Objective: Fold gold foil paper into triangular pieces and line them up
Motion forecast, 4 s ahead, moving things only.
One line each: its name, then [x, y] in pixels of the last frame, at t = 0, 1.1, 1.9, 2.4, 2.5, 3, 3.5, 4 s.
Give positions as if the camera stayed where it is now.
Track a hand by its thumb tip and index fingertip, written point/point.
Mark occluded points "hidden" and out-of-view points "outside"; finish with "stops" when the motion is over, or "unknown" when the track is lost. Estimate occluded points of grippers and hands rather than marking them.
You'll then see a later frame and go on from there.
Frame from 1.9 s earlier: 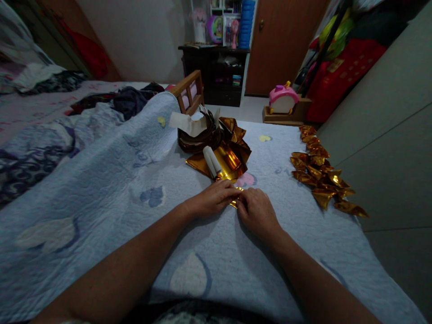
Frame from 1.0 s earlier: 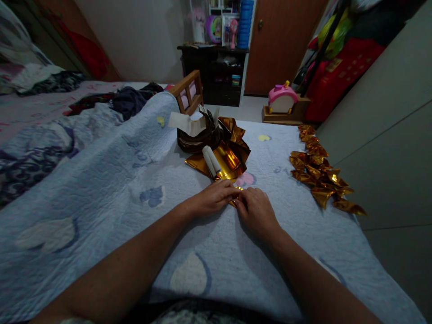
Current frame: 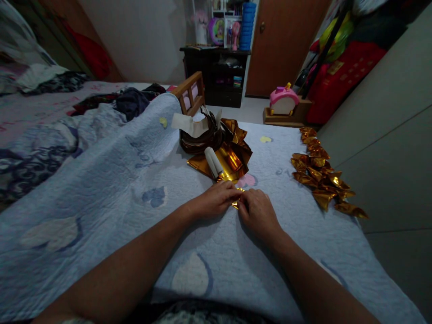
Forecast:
right hand: [241, 201]/[239, 203] [240, 202]/[238, 200] [240, 201]/[238, 200] [243, 200]/[241, 202] [244, 199]/[242, 203] [238, 202]/[240, 200] [243, 206]/[245, 196] [249, 197]/[252, 196]

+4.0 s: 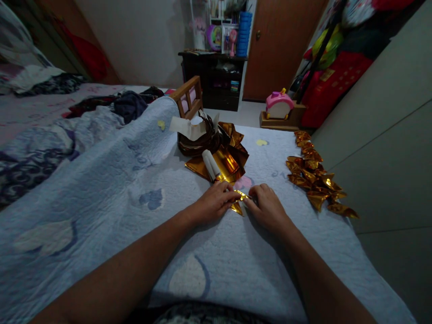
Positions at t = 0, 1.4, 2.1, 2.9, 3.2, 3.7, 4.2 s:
left hand: [233, 202]/[243, 198] [237, 208]/[241, 190] [235, 197]/[233, 194] [237, 200]/[237, 200] [235, 205]/[239, 202] [235, 205]/[242, 201] [238, 205]/[240, 208]
right hand: [246, 198]/[249, 197] [242, 202]/[239, 187] [240, 203]/[242, 184] [241, 202]/[239, 190] stops

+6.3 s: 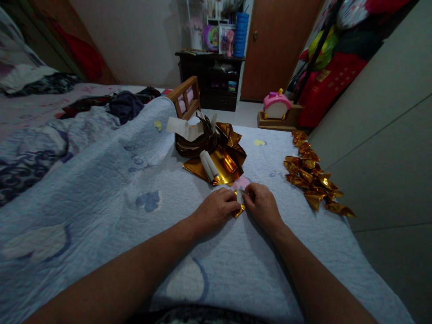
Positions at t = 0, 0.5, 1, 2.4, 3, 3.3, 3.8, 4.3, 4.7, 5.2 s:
right hand: [247, 195]/[245, 195] [246, 197]/[242, 200] [246, 199]/[241, 200] [241, 201]/[235, 201] [242, 201]/[236, 202] [243, 201]/[237, 202] [243, 200]/[236, 199] [242, 200]/[235, 198] [242, 199]/[237, 197] [243, 200]/[236, 191]

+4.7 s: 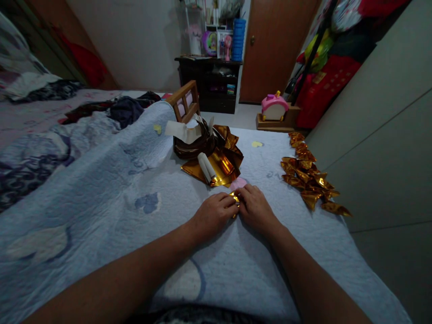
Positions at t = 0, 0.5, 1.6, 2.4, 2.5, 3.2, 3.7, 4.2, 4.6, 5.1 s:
left hand: [237, 212]/[238, 212] [237, 212]/[238, 212] [238, 213]/[240, 212] [236, 215]/[242, 212] [235, 214]/[241, 212] [233, 212]/[238, 210] [235, 206]/[238, 205] [230, 201]/[233, 200] [231, 203]/[235, 202] [230, 200]/[233, 199]
right hand: [240, 200]/[235, 198] [240, 201]/[234, 192] [252, 207]/[241, 208] [245, 207]/[240, 200] [244, 209]/[240, 201] [237, 206]/[233, 208] [242, 203]/[233, 196] [245, 203]/[237, 188] [240, 202]/[231, 196] [239, 198]/[232, 196]

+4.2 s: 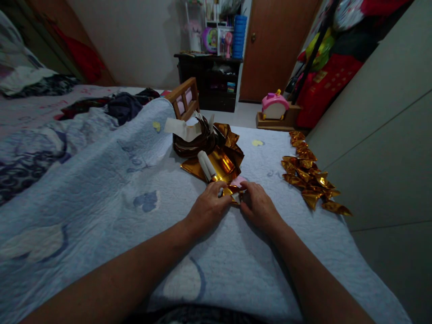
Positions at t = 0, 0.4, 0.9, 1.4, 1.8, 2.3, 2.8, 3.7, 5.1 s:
left hand: [231, 200]/[233, 199] [232, 202]/[235, 201] [230, 198]/[233, 198] [227, 201]/[230, 201] [227, 201]/[230, 201] [226, 203]/[229, 202] [227, 202]/[228, 202] [225, 197]/[222, 199] [228, 200]/[235, 196]
right hand: [245, 202]/[237, 187] [241, 201]/[232, 195] [239, 197]/[232, 195] [239, 197]/[235, 200] [239, 197]/[236, 201] [239, 199]/[236, 201] [240, 199]/[235, 201] [239, 194]/[239, 198] [238, 195]/[242, 200]

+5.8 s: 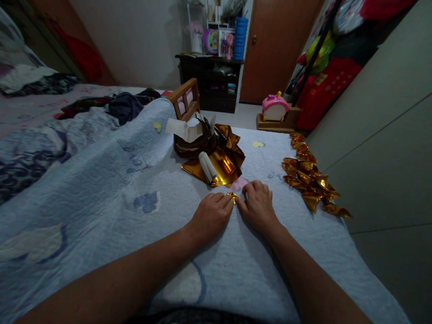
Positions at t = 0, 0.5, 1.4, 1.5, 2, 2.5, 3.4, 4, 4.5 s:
right hand: [237, 196]/[242, 194] [235, 196]/[241, 191] [249, 196]/[246, 188] [248, 195]/[245, 189] [239, 198]/[240, 199] [237, 202]/[238, 203] [236, 204]/[237, 204] stops

